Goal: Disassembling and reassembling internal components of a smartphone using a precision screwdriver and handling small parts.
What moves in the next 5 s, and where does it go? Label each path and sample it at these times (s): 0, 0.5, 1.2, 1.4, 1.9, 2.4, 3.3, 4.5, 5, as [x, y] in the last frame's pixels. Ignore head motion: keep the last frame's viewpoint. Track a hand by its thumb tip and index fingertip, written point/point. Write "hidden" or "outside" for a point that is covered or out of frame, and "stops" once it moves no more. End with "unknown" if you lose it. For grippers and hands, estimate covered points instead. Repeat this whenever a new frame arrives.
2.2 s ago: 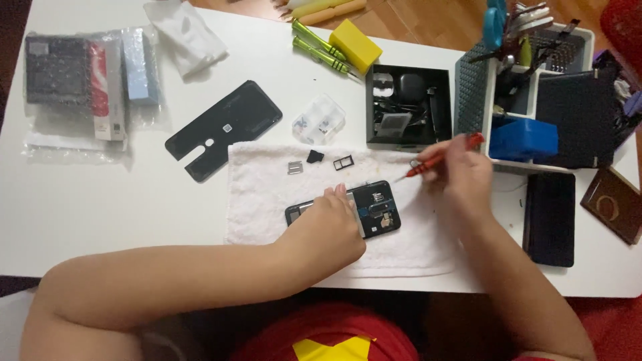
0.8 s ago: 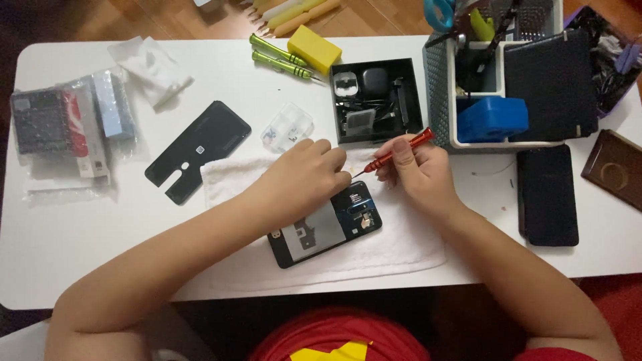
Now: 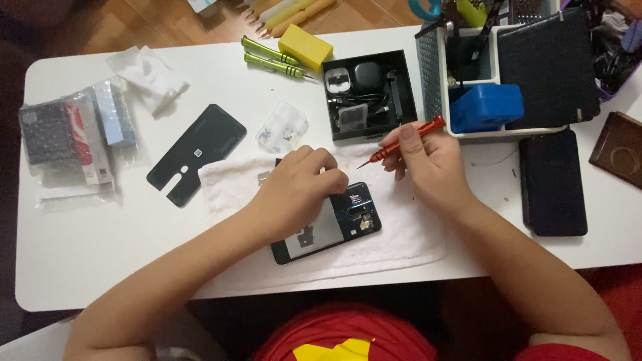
red precision screwdriver: [403, 141] [380, 167] [385, 157] stops
left hand: [331, 179]/[337, 187] [324, 202]/[325, 204] [332, 225]/[328, 207] [333, 225]/[328, 206] [333, 224]/[328, 206] [335, 222]/[332, 200] [340, 222]/[340, 188] [340, 220]/[344, 188] [340, 220]/[345, 186]
right hand: [408, 124]/[383, 145] [377, 156]/[361, 173] [383, 144]/[366, 164] [380, 145]/[364, 166] [381, 144]/[366, 164] [378, 146]/[366, 166] stops

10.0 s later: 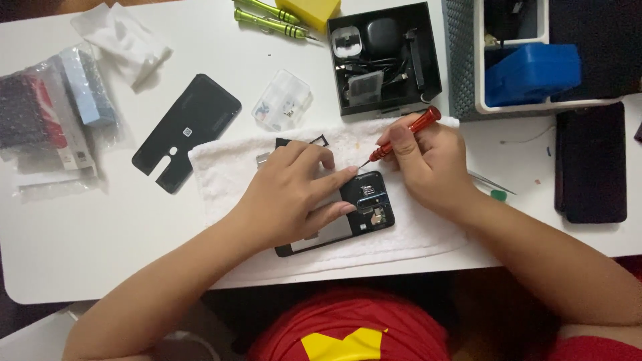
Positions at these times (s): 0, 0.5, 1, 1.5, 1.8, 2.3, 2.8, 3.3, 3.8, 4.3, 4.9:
red precision screwdriver: [401, 136] [403, 136] [403, 136] [423, 127] [437, 128] [445, 129] [434, 133] [417, 139] [414, 140] stops
left hand: [351, 206]/[354, 170] [348, 201]/[353, 170] [347, 198]/[351, 171] [350, 164]/[354, 164] [360, 161]/[354, 159] [355, 157]/[354, 157] [356, 175]/[355, 178] [352, 172]/[352, 176] [356, 171]/[353, 172] [358, 179]/[354, 178] [349, 186]/[358, 185]
right hand: [398, 121]/[383, 143] [400, 123]/[383, 143] [400, 123]/[384, 144] [424, 110]/[399, 132] [442, 113]/[410, 132] [453, 114]/[415, 130] [440, 118]/[408, 136] [416, 123]/[394, 143] [411, 125]/[393, 143] [412, 126]/[393, 143] [408, 127]/[389, 139]

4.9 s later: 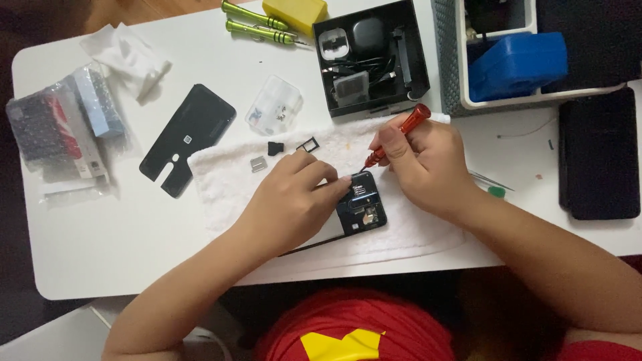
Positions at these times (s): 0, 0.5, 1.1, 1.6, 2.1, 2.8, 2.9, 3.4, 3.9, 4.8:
red precision screwdriver: [395, 138] [393, 139] [393, 138] [393, 140] [393, 132] [386, 142] [387, 143] [385, 150] stops
right hand: [389, 126]/[374, 138] [386, 126]/[374, 139] [386, 125]/[375, 140] [387, 122]/[375, 142] [387, 119]/[372, 144] [380, 129]/[368, 151] [380, 131]/[368, 152] [377, 140]/[366, 153] stops

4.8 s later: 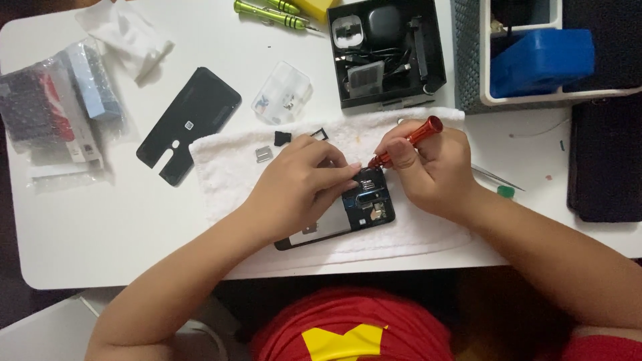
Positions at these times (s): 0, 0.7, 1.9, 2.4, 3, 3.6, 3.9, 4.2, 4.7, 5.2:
red precision screwdriver: [403, 143] [406, 145] [380, 158] hidden hidden hidden hidden hidden [354, 143] [326, 102]
left hand: [353, 179]/[360, 170] [351, 180]/[359, 169] [366, 186]/[365, 165] [365, 186]/[369, 176] [363, 179]/[357, 177] [362, 172]/[356, 175] [363, 176]/[366, 185] [363, 180]/[363, 181] [329, 144]/[340, 130] [268, 113]/[272, 93]
right hand: [396, 134]/[381, 147] [396, 135]/[383, 151] [350, 161]/[363, 161] [378, 174]/[367, 168] [372, 169]/[382, 165] [383, 161]/[380, 168] [389, 164]/[385, 171] [387, 161]/[396, 175] [342, 154]/[350, 157] [309, 103]/[307, 96]

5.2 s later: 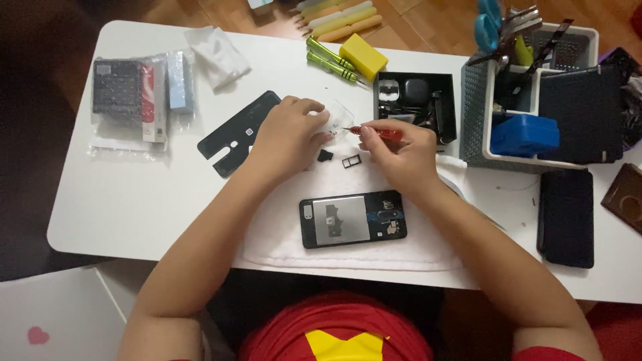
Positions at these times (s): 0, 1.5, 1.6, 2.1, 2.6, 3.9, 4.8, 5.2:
red precision screwdriver: [375, 133] [367, 135] [367, 134] [372, 136] [378, 138] [401, 133] [396, 140] [396, 139]
clear plastic screw box: [335, 118] [335, 119] [335, 118] [338, 121] [342, 123] [348, 126] stops
left hand: [321, 134]/[327, 121] [321, 134]/[326, 123] [320, 134]/[327, 123] [327, 123]/[338, 114] [326, 131]/[334, 130] [311, 156]/[338, 123] stops
right hand: [363, 131]/[361, 127] [354, 133]/[352, 126] [355, 132]/[354, 126] [360, 132]/[358, 129] [370, 134]/[367, 130] [388, 131]/[386, 122] [382, 134]/[382, 130] [383, 133]/[381, 130]

